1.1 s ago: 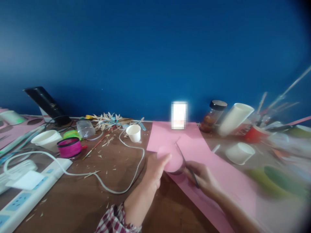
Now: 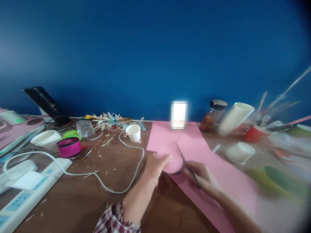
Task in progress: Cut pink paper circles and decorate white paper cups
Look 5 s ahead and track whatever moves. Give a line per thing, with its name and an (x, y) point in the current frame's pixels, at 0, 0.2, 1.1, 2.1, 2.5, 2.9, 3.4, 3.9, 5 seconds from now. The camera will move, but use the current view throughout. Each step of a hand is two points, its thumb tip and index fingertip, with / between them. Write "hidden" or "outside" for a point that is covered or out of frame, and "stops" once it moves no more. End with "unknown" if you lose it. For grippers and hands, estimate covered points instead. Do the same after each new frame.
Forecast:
black-handled scissors: (187, 164) (186, 165) (187, 164) (188, 162) (189, 160) (196, 158) (197, 155) (194, 152) hidden
pink paper circle: (171, 159) (171, 159) (172, 159) (171, 158) (171, 158) (178, 163) (179, 160) (169, 150) (169, 150)
left hand: (174, 154)/(169, 150) (174, 155)/(170, 151) (174, 155)/(170, 150) (173, 154)/(169, 151) (174, 154)/(170, 150) (182, 161)/(178, 154) (176, 154)/(177, 153) (170, 153)/(166, 148) (167, 154)/(168, 152)
right hand: (183, 170)/(185, 175) (183, 171)/(184, 174) (183, 170)/(185, 174) (185, 166)/(185, 170) (186, 162)/(183, 161) (188, 160)/(188, 154) (189, 159)/(190, 152) (191, 159)/(194, 154) unknown

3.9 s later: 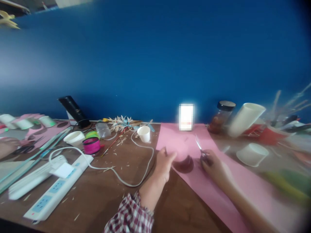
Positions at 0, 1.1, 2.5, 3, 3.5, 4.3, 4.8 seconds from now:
black-handled scissors: (203, 153) hidden hidden hidden hidden (185, 158) (183, 157)
pink paper circle: (177, 150) (177, 150) (181, 154) (182, 155) (181, 154) (192, 157) (192, 160)
left hand: (178, 152)/(174, 148) (175, 153)/(176, 151) (173, 159)/(169, 148) (173, 158)/(174, 148) (172, 155)/(175, 148) (188, 158)/(189, 163) unknown

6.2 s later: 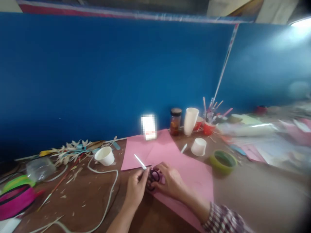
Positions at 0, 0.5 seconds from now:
black-handled scissors: (149, 171) (157, 168)
left hand: (150, 170)/(152, 174) (153, 177)/(155, 179)
right hand: (154, 184)/(152, 171) (160, 172)/(161, 168)

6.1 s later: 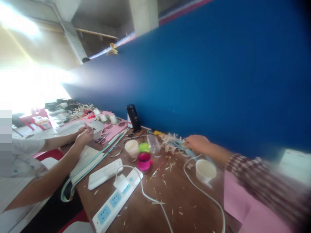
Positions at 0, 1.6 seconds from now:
large pink paper sheet with cut edge: (262, 220) outside

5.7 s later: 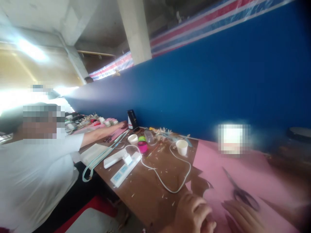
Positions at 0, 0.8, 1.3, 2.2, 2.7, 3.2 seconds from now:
left hand: (214, 222)/(212, 211) (122, 150)/(122, 150) (161, 161)/(164, 163) (224, 187)/(228, 185) (216, 187)/(209, 184) (223, 199)/(220, 191)
right hand: (230, 219)/(224, 207) (232, 219)/(227, 206) (233, 217)/(227, 205) (249, 197)/(249, 194) (244, 197)/(249, 202) unknown

